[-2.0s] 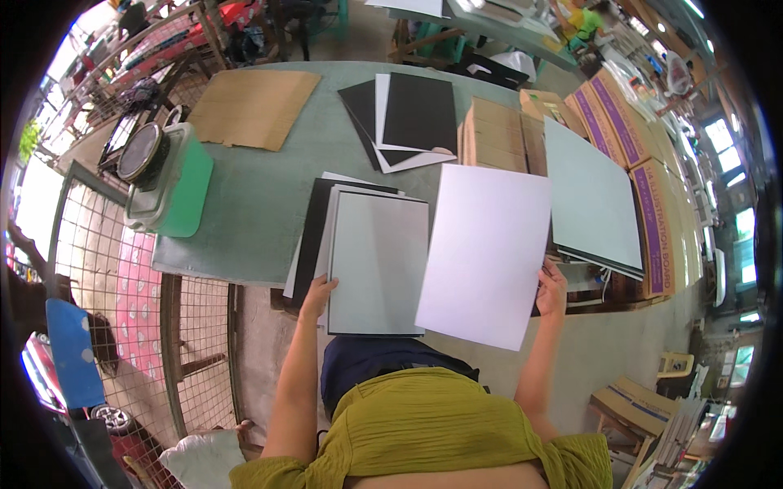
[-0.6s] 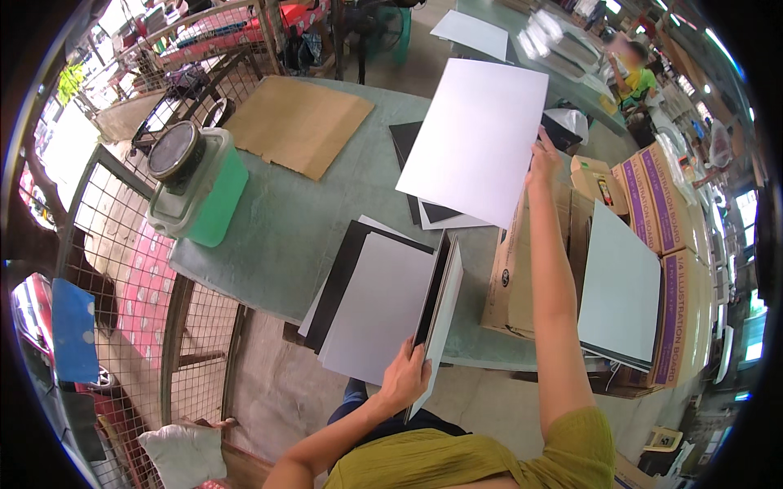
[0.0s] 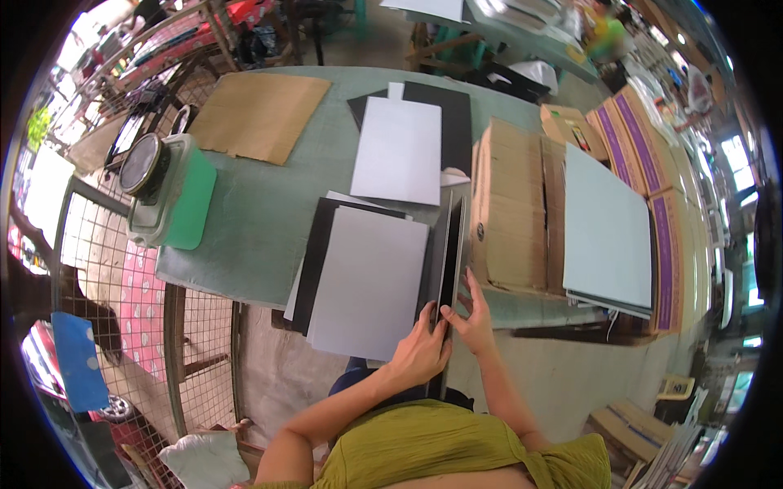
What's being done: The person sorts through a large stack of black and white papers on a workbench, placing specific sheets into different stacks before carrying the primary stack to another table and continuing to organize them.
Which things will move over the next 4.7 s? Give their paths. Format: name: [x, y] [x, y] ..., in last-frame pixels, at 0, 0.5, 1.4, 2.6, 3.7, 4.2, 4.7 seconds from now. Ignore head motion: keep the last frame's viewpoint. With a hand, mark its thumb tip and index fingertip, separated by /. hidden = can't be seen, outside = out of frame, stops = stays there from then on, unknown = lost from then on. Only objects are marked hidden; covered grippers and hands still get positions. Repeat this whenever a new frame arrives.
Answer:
stack of black and white boards: [445, 275] [460, 283] [460, 301] [466, 301] [468, 297] [497, 339] [480, 346]
white board with black back: hidden hidden [374, 286] [354, 289] [360, 256] [446, 285] [445, 287]
left hand: [452, 341]/[445, 314] [468, 352]/[462, 317] [323, 302]/[338, 298] [308, 306]/[313, 298] [309, 296]/[316, 284] [455, 354]/[457, 324] [459, 352]/[458, 321]
right hand: [445, 303]/[466, 268] [463, 308]/[476, 275] [484, 307]/[491, 277] [503, 304]/[502, 286] [502, 302]/[499, 285] [509, 298]/[507, 287] [502, 294]/[487, 292]

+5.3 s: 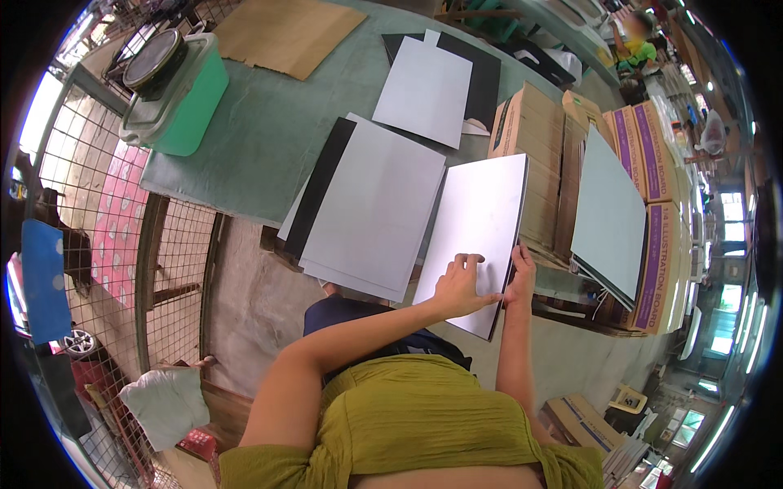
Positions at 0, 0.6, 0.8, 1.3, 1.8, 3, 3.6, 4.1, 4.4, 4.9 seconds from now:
stack of black and white boards: [476, 238] [476, 242] [476, 239] [475, 239] [475, 245] [428, 194] [463, 222] [372, 220] [366, 200] [401, 184]
loose pile of white and black boards: [365, 205] [365, 205] [365, 205] [365, 205] [365, 205] [359, 201] [351, 206] [381, 141] [385, 125] hidden
black board with white back: hidden hidden hidden hidden [404, 218] [432, 103] stops
left hand: [497, 298]/[478, 259] [496, 305]/[482, 254] [489, 302]/[478, 250] [491, 291]/[465, 237] [379, 240]/[375, 226] [310, 177]/[297, 188] [311, 183]/[310, 191] [341, 228]/[326, 219] [309, 252]/[291, 229] [350, 190]/[329, 158]
right hand: [515, 247]/[510, 238] [517, 246]/[510, 240] [514, 247]/[509, 237] [506, 245]/[505, 231] [514, 248]/[511, 238] [409, 247]/[428, 208] [507, 281]/[520, 239] [389, 258]/[419, 253] [398, 235]/[403, 211] [416, 224]/[430, 200]

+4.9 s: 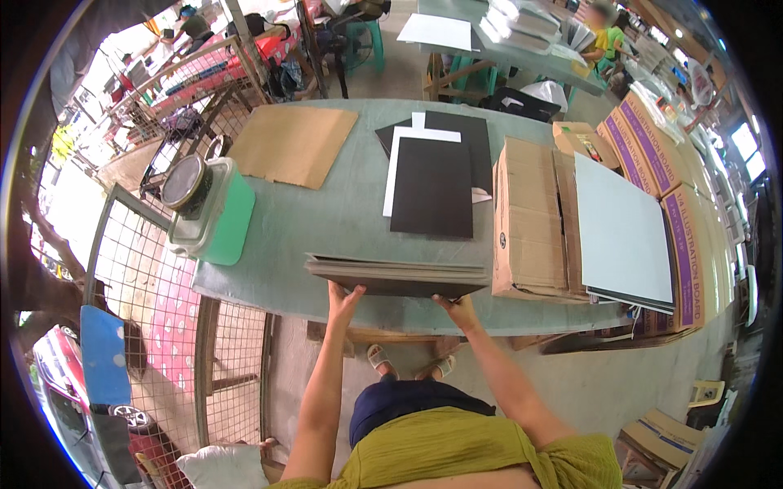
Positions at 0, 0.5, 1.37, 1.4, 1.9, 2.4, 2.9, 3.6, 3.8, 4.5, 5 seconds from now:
white illustration board: [391, 169] [391, 169] [443, 132] [442, 130] [441, 64] hidden hidden hidden hidden hidden hidden
stack of black and white boards: [396, 276] [326, 289] [333, 298] stops
pile of black and white boards: [433, 174] [433, 174] [446, 158] [446, 156] [454, 83] [664, 159] [643, 184] [634, 209] [518, 238] [468, 249] [507, 244]
black board with white back: [432, 187] [432, 187] [442, 182] [443, 181] [444, 122] [615, 175] hidden hidden hidden hidden hidden
left hand: [365, 286]/[344, 262] [281, 295]/[283, 300] [414, 153]/[399, 158] [415, 152]/[399, 156] [370, 110]/[338, 94] [512, 166]/[473, 125] [510, 161]/[476, 128] [462, 198]/[432, 173] [407, 249]/[379, 231] [402, 262]/[386, 252] [519, 282]/[498, 227]
right hand: [431, 301]/[441, 277] [386, 286]/[397, 255] [493, 245]/[513, 220] [493, 245]/[513, 220] [494, 233]/[518, 208] [623, 192]/[645, 171] [605, 203]/[614, 184] [565, 214]/[576, 193] [500, 232]/[508, 209] [483, 242]/[497, 221] [509, 243]/[486, 235]

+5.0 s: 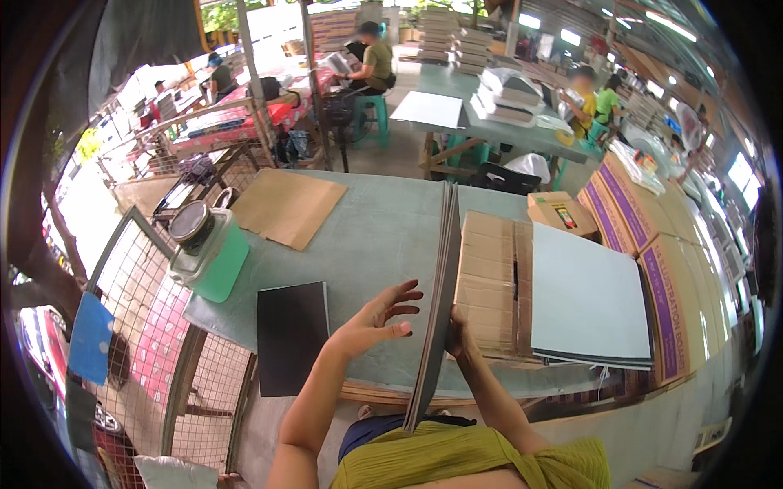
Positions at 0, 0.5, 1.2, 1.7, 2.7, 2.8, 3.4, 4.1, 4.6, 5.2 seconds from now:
pile of black and white boards: [438, 303] [468, 304] [467, 305] [462, 306] [476, 302] [476, 302] [491, 285] [574, 384] [644, 482] [674, 457]
left hand: [414, 327]/[416, 284] [464, 346]/[453, 291] [453, 346]/[454, 311] [453, 356]/[450, 341] [466, 364]/[459, 350] [465, 364]/[452, 349] [422, 319]/[421, 285] [503, 392]/[500, 375] [627, 462]/[627, 457] [672, 458]/[669, 462]
right hand: [456, 306]/[439, 300] [459, 309]/[447, 299] [455, 313]/[438, 302] [460, 306]/[437, 302] [458, 313]/[442, 310] [457, 312]/[441, 309] [519, 321]/[516, 306] [571, 438]/[585, 424] outside outside

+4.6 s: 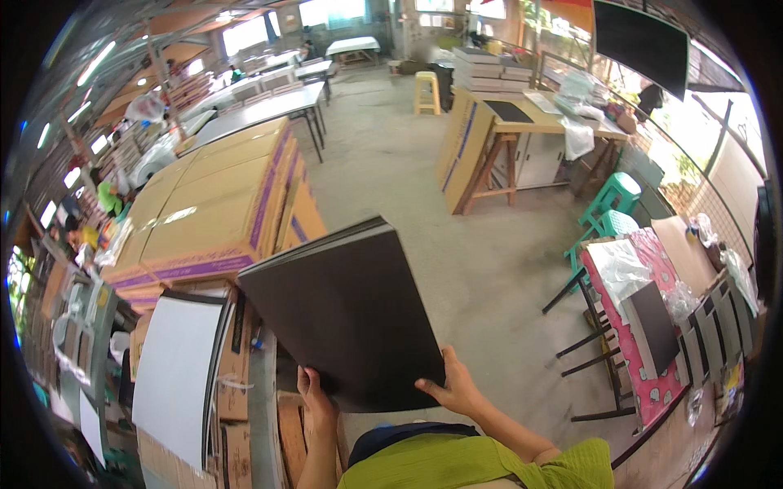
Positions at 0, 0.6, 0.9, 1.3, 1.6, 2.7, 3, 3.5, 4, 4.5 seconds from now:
pile of black and white boards: [349, 318] [378, 202] [384, 147] [421, 113] [423, 102] hidden hidden hidden [457, 81] [456, 83]
left hand: [309, 365]/[312, 351] [375, 210]/[383, 208] [391, 163]/[401, 159] [438, 124]/[444, 120] [436, 112]/[443, 109] unknown
right hand: [418, 378]/[432, 346] [502, 277]/[509, 270] [514, 340]/[520, 343] [532, 216]/[536, 220] [499, 149]/[501, 149] [524, 117]/[529, 118] [524, 114]/[527, 116] [513, 118]/[522, 117] stops

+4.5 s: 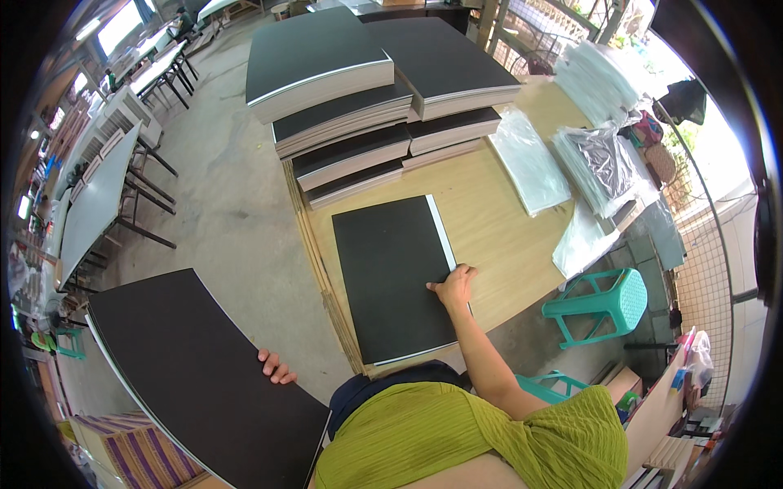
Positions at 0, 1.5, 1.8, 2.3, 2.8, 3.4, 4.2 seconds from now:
pile of black and white boards: [206, 379] [211, 345] [172, 340] [112, 370] hidden hidden [36, 316]
thin bunch of black boards: [393, 279] [437, 248] [181, 303] [111, 366] hidden hidden hidden
left hand: [251, 364]/[262, 359] [204, 371]/[216, 355] [161, 381]/[170, 372] [127, 414]/[126, 412] unknown
right hand: [431, 285]/[461, 270] [522, 285]/[533, 246] [242, 306]/[248, 261] [130, 359]/[127, 339] unknown

